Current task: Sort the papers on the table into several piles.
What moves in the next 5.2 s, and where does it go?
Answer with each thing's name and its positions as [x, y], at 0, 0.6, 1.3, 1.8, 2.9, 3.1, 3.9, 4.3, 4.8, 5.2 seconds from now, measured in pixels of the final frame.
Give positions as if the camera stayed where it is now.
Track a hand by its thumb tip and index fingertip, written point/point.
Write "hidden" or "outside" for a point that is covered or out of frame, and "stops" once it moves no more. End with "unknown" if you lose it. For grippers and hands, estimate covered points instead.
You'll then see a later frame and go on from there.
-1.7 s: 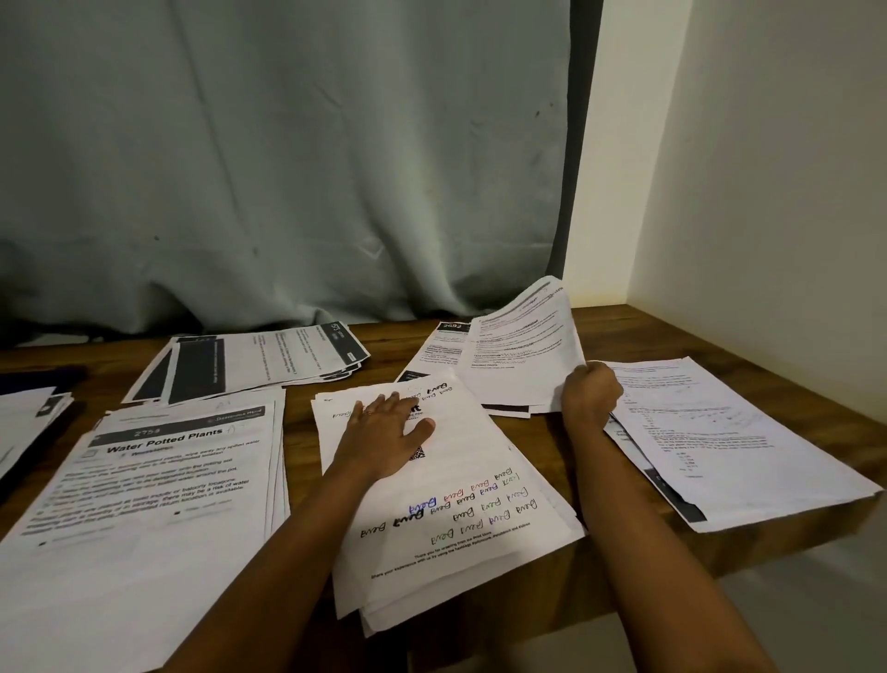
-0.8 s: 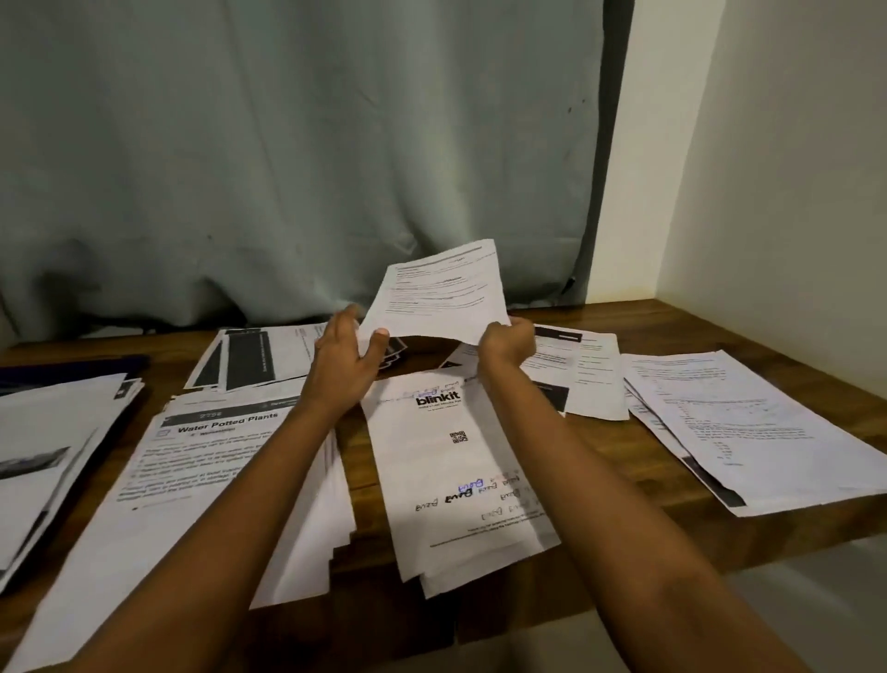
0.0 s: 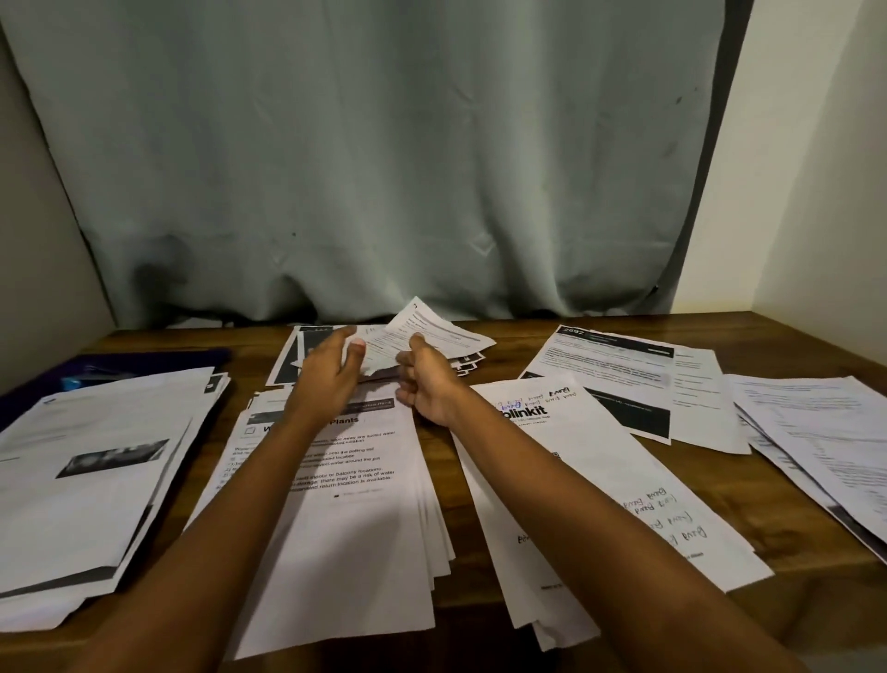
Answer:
white printed text sheet: [413, 341] [395, 351] [380, 347] [364, 351] stops
dark-banded sheet numbered 2692: [607, 375] [607, 375] [607, 375] [607, 375] [607, 375] [607, 375] [639, 374] [663, 362] [815, 336] outside
left hand: [361, 337]/[352, 324] [424, 389]/[411, 357] [392, 371]/[394, 341] [354, 382]/[366, 362] [466, 353]/[464, 336] [534, 384]/[529, 369] [577, 432]/[560, 399] [579, 433]/[560, 400] [645, 405]/[624, 370] [808, 469]/[778, 412]
right hand: [411, 338]/[390, 356] [480, 356]/[477, 365] [467, 378]/[467, 355] [458, 363]/[455, 337] [520, 360]/[524, 362] [606, 375]/[626, 373] [650, 403]/[687, 393] [687, 391]/[701, 387] [824, 357]/[838, 351] outside

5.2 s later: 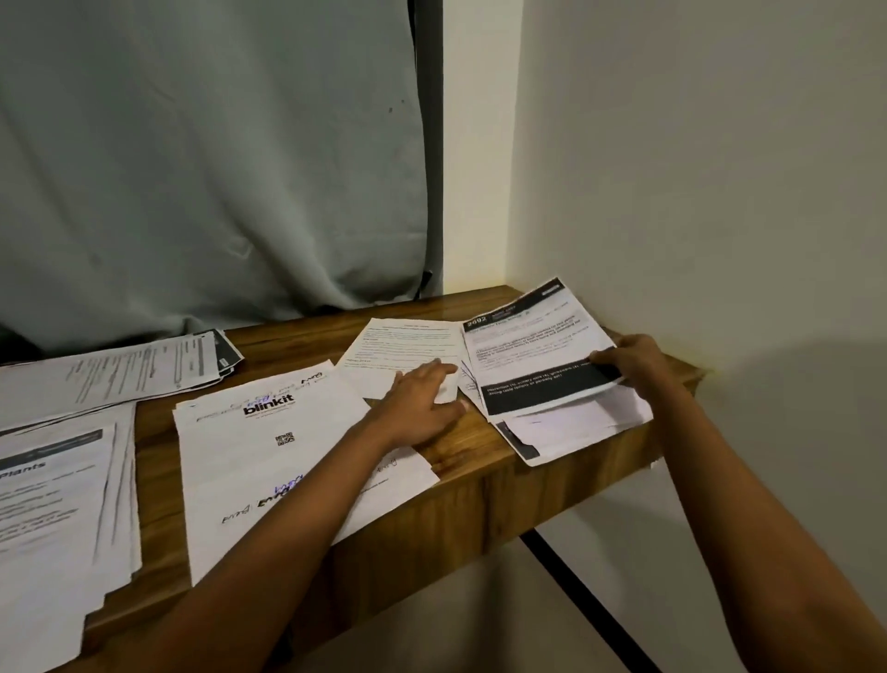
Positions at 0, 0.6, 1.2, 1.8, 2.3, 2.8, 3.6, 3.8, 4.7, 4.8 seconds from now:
dark-banded sheet numbered 2692: [538, 350] [559, 369] [573, 416] stops
white task instruction sheet: [399, 354] [399, 354] [399, 354] [395, 341] [531, 345] [540, 365] stops
blinkit paper stack: [288, 458] [288, 458] [288, 458] [288, 458] [288, 458] [288, 458] [296, 468] [299, 459] [321, 318] [330, 340]
left hand: [468, 399]/[457, 360] [503, 425]/[495, 394] [388, 416]/[381, 392] [388, 417]/[381, 393] [388, 419]/[379, 394] [356, 381]/[336, 363] [257, 449]/[184, 423] [236, 438]/[188, 430] [254, 341]/[232, 331] [263, 358]/[244, 347]
right hand: [590, 357]/[601, 357] [520, 381]/[525, 355] [468, 354]/[478, 363] [442, 344]/[451, 335] [618, 348]/[621, 340] [579, 346]/[585, 335] [359, 424]/[370, 408] [359, 416]/[369, 405] [404, 342]/[405, 336] [412, 349]/[416, 338]

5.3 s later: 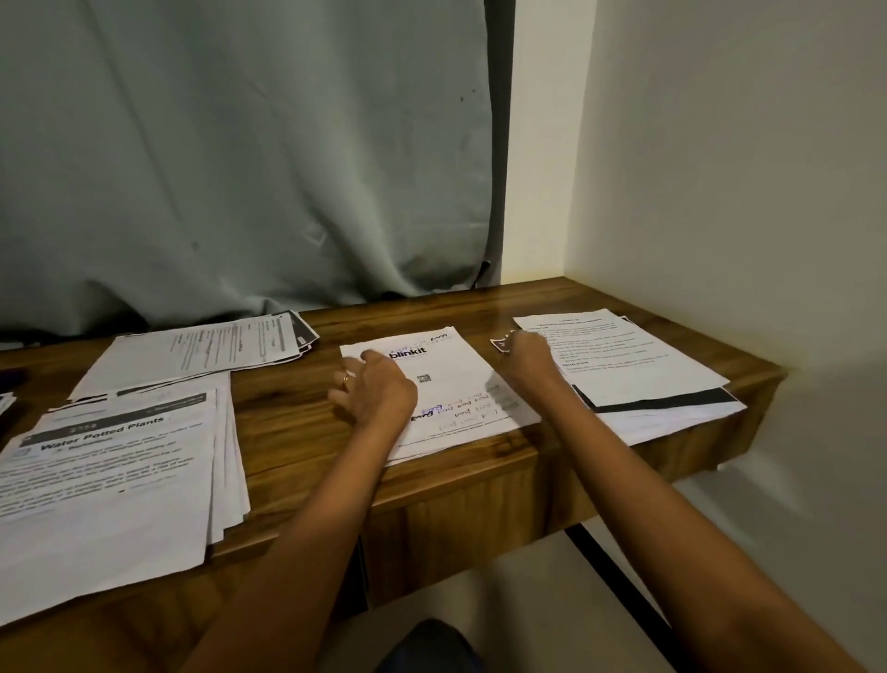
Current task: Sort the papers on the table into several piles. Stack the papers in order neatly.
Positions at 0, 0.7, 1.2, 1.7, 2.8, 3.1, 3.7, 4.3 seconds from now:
dark-banded sheet numbered 2692: [658, 401] [651, 399] [623, 402] [621, 304] hidden hidden hidden hidden
white task instruction sheet: [613, 355] [612, 353] [597, 349] [628, 202] [643, 331] [642, 339] [560, 343] [560, 343]
blinkit paper stack: [430, 389] [429, 389] [429, 389] [429, 389] [429, 389] [429, 389] [437, 389] [460, 384]
stack of printed text sheets: [619, 377] [615, 375] [603, 368] [629, 217] [643, 336] [642, 343] [561, 346] [561, 346]
left hand: [396, 386]/[364, 360] [584, 352]/[559, 347] [551, 357]/[541, 346] [570, 245]/[556, 230] [605, 343]/[589, 334] [605, 332]/[585, 334] [434, 355]/[401, 349] [433, 375]/[421, 377]
right hand: [494, 356]/[503, 362] [667, 344]/[667, 337] [635, 354]/[647, 346] [666, 244]/[658, 235] [685, 329]/[689, 325] [684, 336]/[694, 333] [509, 342]/[513, 349] [503, 362]/[515, 362]

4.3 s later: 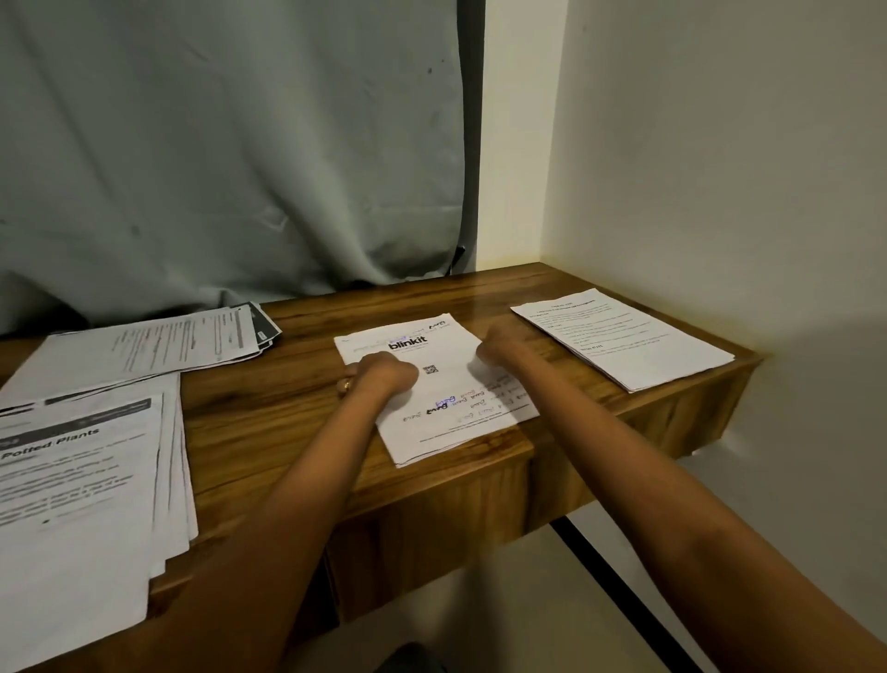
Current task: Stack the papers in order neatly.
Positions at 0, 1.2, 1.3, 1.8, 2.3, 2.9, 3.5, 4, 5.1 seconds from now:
blinkit paper stack: [432, 382] [479, 363] stops
Water Potted Plants paper stack: [80, 506] [60, 514] [34, 528] [109, 512] [198, 293] [251, 329] [291, 403] [302, 419] [330, 411]
left hand: [404, 372]/[391, 375] [12, 494]/outside outside outside [84, 259]/[85, 269] [139, 324]/[135, 316] [192, 388]/[188, 389] [222, 428]/[220, 411] outside
right hand: [479, 356]/[491, 355] [141, 426]/[145, 429] [105, 447]/[131, 432] [177, 443]/[174, 431] [276, 270]/[272, 245] [322, 316]/[324, 296] [361, 371]/[367, 364] [365, 396]/[377, 374] outside

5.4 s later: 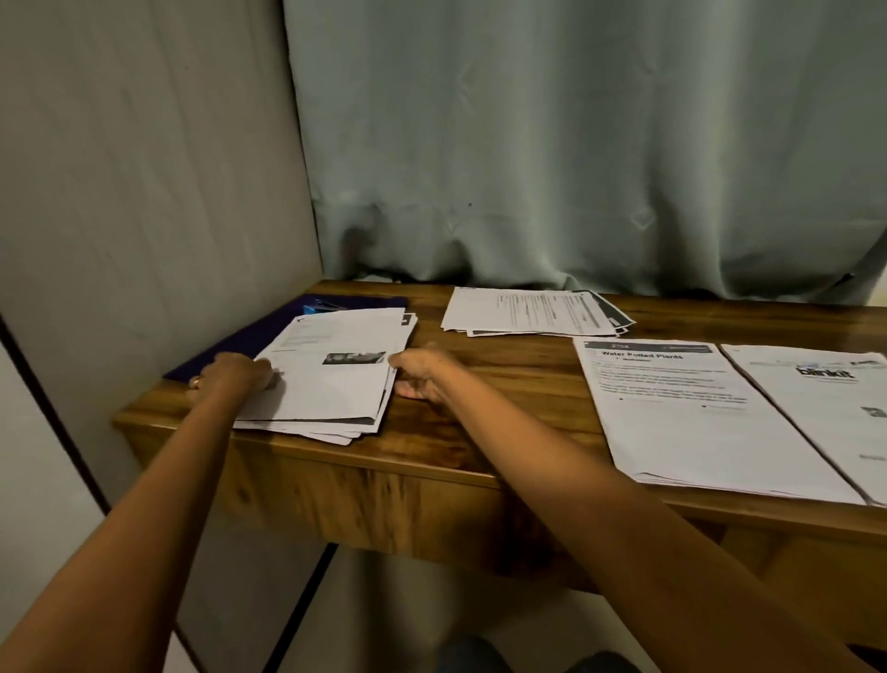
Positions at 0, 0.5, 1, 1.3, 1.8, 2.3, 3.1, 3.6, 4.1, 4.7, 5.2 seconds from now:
paper stack with photo and QR code: [322, 372] [351, 371] [452, 283] [480, 243] [487, 262] [483, 342] [486, 404] stops
left hand: [269, 371]/[229, 377] [293, 379]/[268, 379] [378, 284]/[381, 284] [409, 227]/[400, 230] [421, 214]/[410, 217] [418, 308]/[404, 300] [431, 390]/[424, 378] [493, 351]/[482, 336] [502, 368]/[493, 347] stops
right hand: [388, 366]/[389, 364] [401, 387]/[402, 377] [526, 323]/[522, 297] [539, 291]/[540, 270] [555, 269]/[549, 260] [557, 350]/[557, 341] [553, 402]/[556, 393] [545, 345]/[552, 333] [534, 358]/[539, 348] [529, 357]/[537, 335] [536, 357]/[549, 345]

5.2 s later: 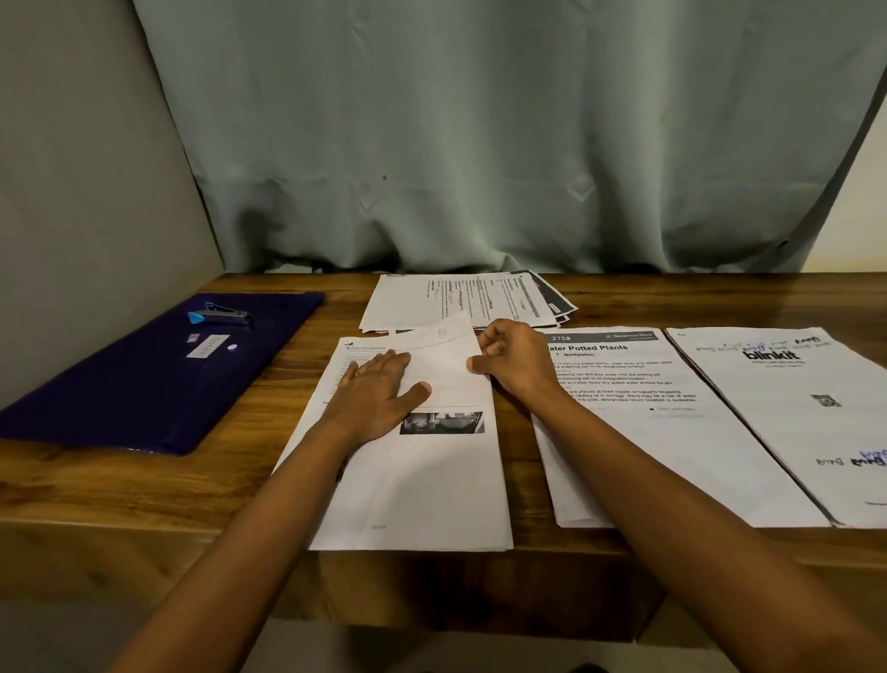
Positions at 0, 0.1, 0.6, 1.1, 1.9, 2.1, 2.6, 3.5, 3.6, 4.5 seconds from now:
paper stack with photo and QR code: [405, 436] [405, 437] [397, 448] [398, 449] [398, 443] [397, 444] [384, 428] [354, 458] [351, 462] [327, 497]
dark-banded sheet numbered 1345: hidden hidden [448, 349] [442, 352] [432, 321] [433, 323] [473, 397] [491, 279] [508, 247] [407, 324]
left hand: [425, 381]/[408, 348] [428, 386]/[403, 335] [424, 388]/[413, 343] [411, 403]/[405, 352] [419, 385]/[391, 314] [417, 380]/[389, 317] [375, 350]/[349, 307] [333, 408]/[310, 380] [331, 398]/[312, 381] [190, 353]/[257, 370]
right hand: [464, 362]/[478, 347] [464, 363]/[474, 352] [477, 317]/[469, 320] [461, 367]/[468, 341] [460, 340]/[471, 307] [460, 342]/[468, 330] [453, 358]/[467, 341] [558, 201]/[562, 196] [587, 169]/[591, 165] [491, 270]/[493, 263]

